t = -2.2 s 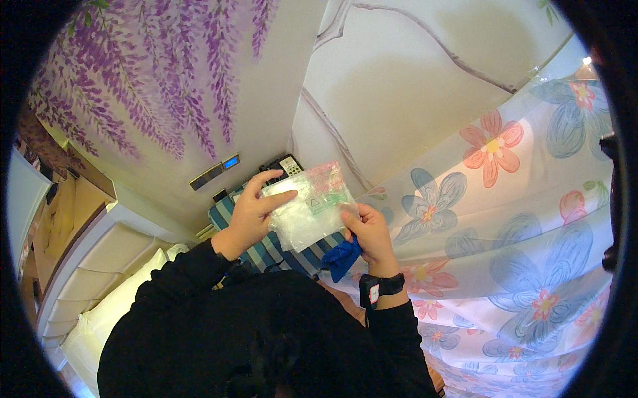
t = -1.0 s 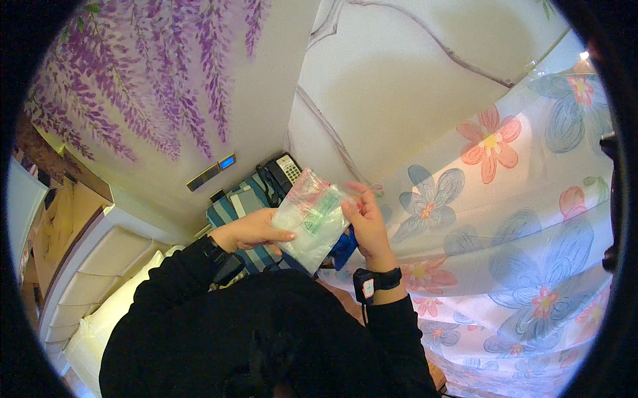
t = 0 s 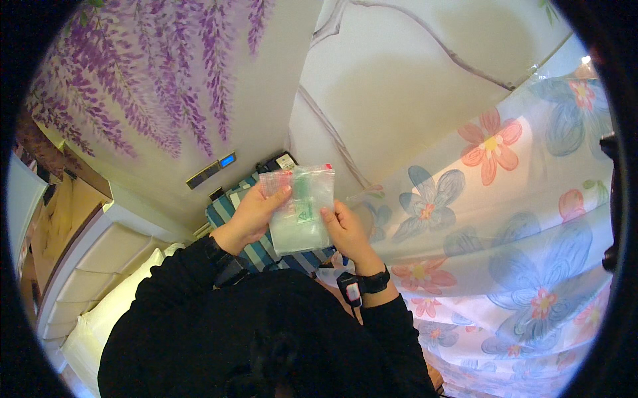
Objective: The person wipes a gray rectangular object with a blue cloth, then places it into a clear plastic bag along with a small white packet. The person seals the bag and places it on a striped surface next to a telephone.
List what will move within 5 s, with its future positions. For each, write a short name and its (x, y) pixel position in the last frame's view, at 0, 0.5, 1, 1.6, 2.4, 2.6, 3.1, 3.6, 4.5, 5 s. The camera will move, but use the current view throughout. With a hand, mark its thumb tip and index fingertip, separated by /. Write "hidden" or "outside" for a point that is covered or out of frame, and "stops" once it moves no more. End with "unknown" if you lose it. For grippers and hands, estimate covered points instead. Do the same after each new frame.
clear plastic bag with red and green print: (300, 210) (292, 235) (290, 238) (291, 242) (285, 231) (296, 209) (309, 207) (306, 226) (307, 208) (307, 211)
blue cloth: (344, 261) hidden hidden hidden hidden (330, 259) (341, 258) (327, 258) (333, 251) (327, 251)
left hand: (285, 182)/(292, 175) (287, 197)/(288, 200) (281, 207)/(283, 203) (299, 202)/(295, 197) (285, 183)/(273, 184) (264, 159)/(262, 158) (298, 207)/(302, 207) (285, 209)/(289, 208) (295, 216)/(289, 177) (295, 219)/(294, 187)
right hand: (320, 212)/(318, 209) (313, 229)/(323, 233) (311, 226)/(321, 232) (306, 220)/(315, 222) (302, 241)/(302, 231) (311, 223)/(309, 217) (325, 210)/(318, 207) (327, 217)/(322, 211) (319, 212)/(320, 203) (319, 214)/(317, 213)

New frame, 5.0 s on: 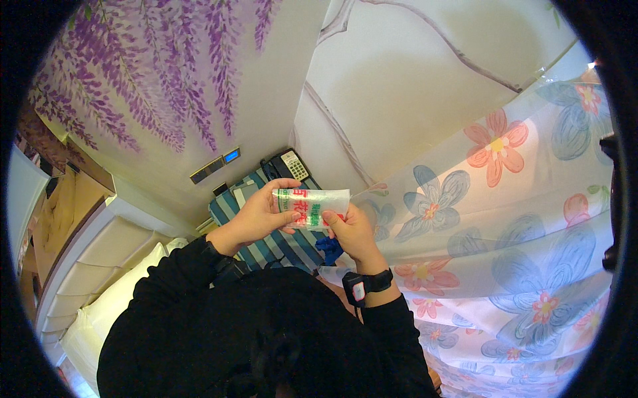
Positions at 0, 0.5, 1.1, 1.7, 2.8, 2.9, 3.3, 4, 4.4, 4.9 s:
clear plastic bag with red and green print: (311, 208) (312, 210) (302, 247) (256, 228) (218, 215) (226, 215) (253, 204) (262, 207) (274, 194) (278, 198)
blue cloth: (330, 249) (326, 251) (318, 270) (286, 248) (243, 233) (250, 232) (271, 224) (277, 216) (281, 212) (284, 213)
left hand: (299, 216)/(299, 184) (297, 216)/(299, 192) (294, 263)/(299, 250) (247, 218)/(240, 212) (208, 207)/(205, 212) (218, 207)/(213, 212) (249, 201)/(242, 205) (251, 212)/(248, 213) (250, 207)/(250, 203) (260, 212)/(260, 207)
right hand: (323, 212)/(321, 210) (323, 213)/(320, 212) (307, 249)/(297, 243) (259, 226)/(263, 232) (220, 221)/(217, 220) (228, 219)/(225, 218) (252, 203)/(254, 205) (264, 201)/(267, 205) (275, 191)/(272, 195) (280, 195)/(280, 196)

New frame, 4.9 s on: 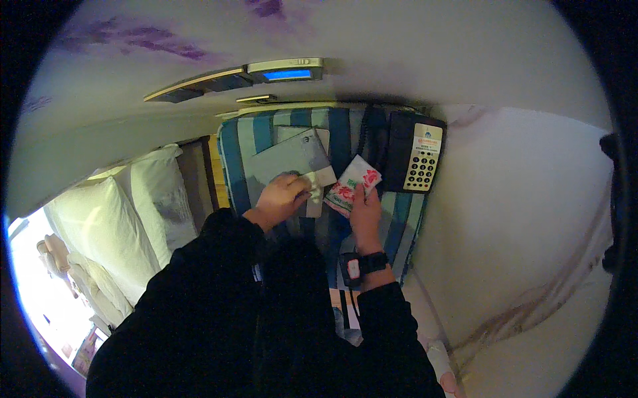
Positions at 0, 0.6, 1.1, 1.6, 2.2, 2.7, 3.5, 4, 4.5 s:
clear plastic bag with red and green print: (352, 185) (348, 184) (303, 195) (300, 189) (294, 174) (305, 169) (320, 189) hidden hidden
blue cloth: (339, 229) (345, 232) (345, 224) (344, 216) (348, 208) (350, 215) hidden hidden hidden
gray rectangular holder with a pale stripe: (292, 164) (313, 173) (310, 158) (312, 160) (310, 150) (316, 159) (326, 178) (318, 169) (301, 162)
left hand: (301, 196)/(307, 187) (307, 160)/(321, 147) (290, 161)/(302, 141) (292, 156)/(302, 135) (286, 152)/(301, 139) (296, 172)/(303, 153) (282, 178)/(269, 163) (273, 158)/(272, 159) (293, 170)/(280, 150)
right hand: (359, 185)/(360, 180) (348, 194)/(350, 187) (312, 206)/(303, 195) (305, 189)/(300, 175) (303, 168)/(297, 158) (308, 185)/(312, 182) (328, 204)/(343, 198) (289, 194)/(305, 180) (309, 184)/(331, 164)

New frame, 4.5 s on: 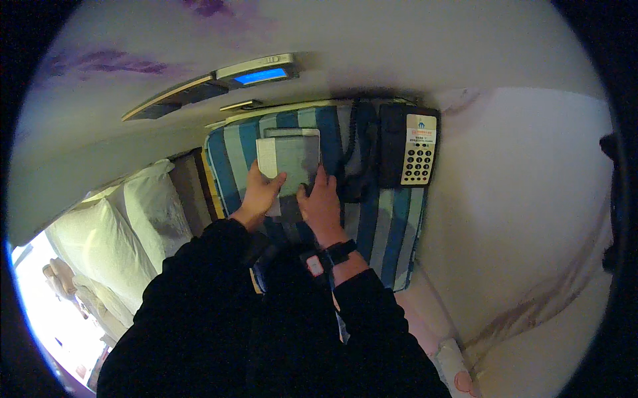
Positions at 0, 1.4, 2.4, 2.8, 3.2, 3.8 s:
blue cloth: hidden (332, 200) (346, 177) (328, 203) (336, 206) (393, 158)
gray rectangular holder with a pale stripe: (289, 166) (309, 168) stops
black telephone handset: (392, 145) (329, 169) (336, 183) (319, 169) (305, 164) (323, 172)
left hand: (285, 175)/(270, 155) (319, 176)/(326, 182) (329, 204)/(331, 186) (302, 157)/(327, 165) (319, 162)/(313, 160) (333, 181)/(325, 166)
right hand: (302, 188)/(323, 166) (356, 180)/(358, 175) (353, 173)/(355, 154) (319, 211)/(325, 189) (319, 205)/(327, 187) (362, 174)/(370, 144)

